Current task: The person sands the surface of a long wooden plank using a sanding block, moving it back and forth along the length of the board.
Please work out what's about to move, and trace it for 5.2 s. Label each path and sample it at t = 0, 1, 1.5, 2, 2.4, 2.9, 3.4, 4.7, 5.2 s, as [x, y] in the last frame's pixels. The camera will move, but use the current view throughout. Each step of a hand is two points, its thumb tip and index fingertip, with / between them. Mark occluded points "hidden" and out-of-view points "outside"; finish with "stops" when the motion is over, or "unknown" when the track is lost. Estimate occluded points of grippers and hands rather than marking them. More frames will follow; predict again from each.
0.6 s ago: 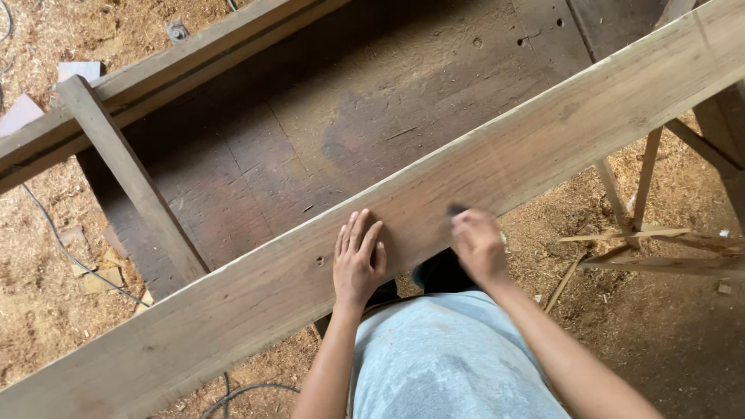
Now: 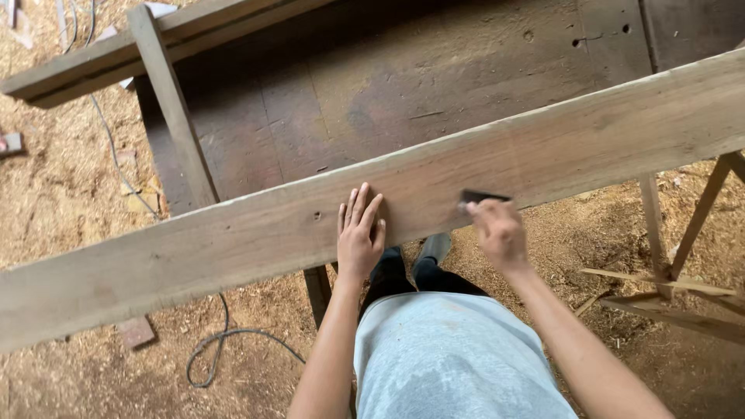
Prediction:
small dark sanding block: [484, 203] [431, 222] [403, 236] [402, 226] [440, 202] [383, 203] [389, 194] [323, 201] [283, 198]
left hand: [380, 222]/[380, 195] [346, 218]/[346, 200] [338, 221]/[339, 210] [334, 221]/[337, 213] [337, 223]/[339, 216] [342, 220]/[339, 213] [346, 225]/[343, 213] [315, 232]/[301, 213] [287, 246]/[269, 230]
right hand: [468, 216]/[463, 210] [424, 239]/[417, 230] [395, 245]/[386, 234] [396, 239]/[394, 226] [421, 215]/[416, 205] [395, 212]/[390, 207] [389, 215]/[377, 209] [335, 220]/[319, 216] [290, 210]/[280, 209]

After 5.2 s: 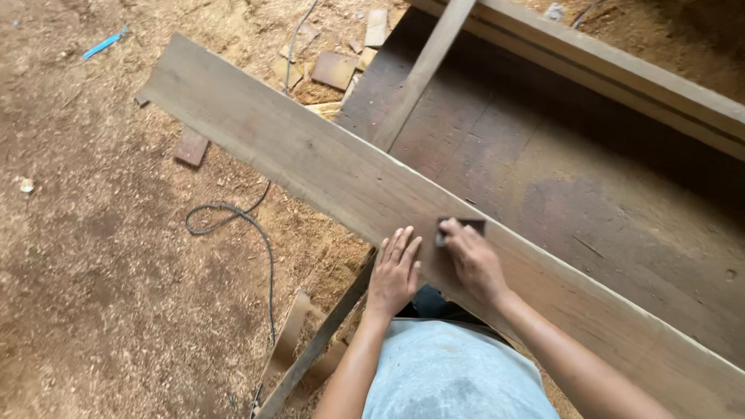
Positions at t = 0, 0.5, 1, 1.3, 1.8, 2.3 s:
small dark sanding block: [461, 230] [449, 232] [480, 249] [531, 286] [510, 318] [563, 340]
left hand: [419, 261]/[417, 236] [413, 256]/[411, 235] [436, 267]/[436, 237] [472, 291]/[485, 263] [481, 311]/[506, 290] [492, 311]/[517, 292]
right hand: [455, 243]/[450, 235] [438, 263]/[437, 248] [472, 272]/[469, 263] [515, 300]/[517, 285] [506, 336]/[503, 317] [553, 341]/[559, 330]

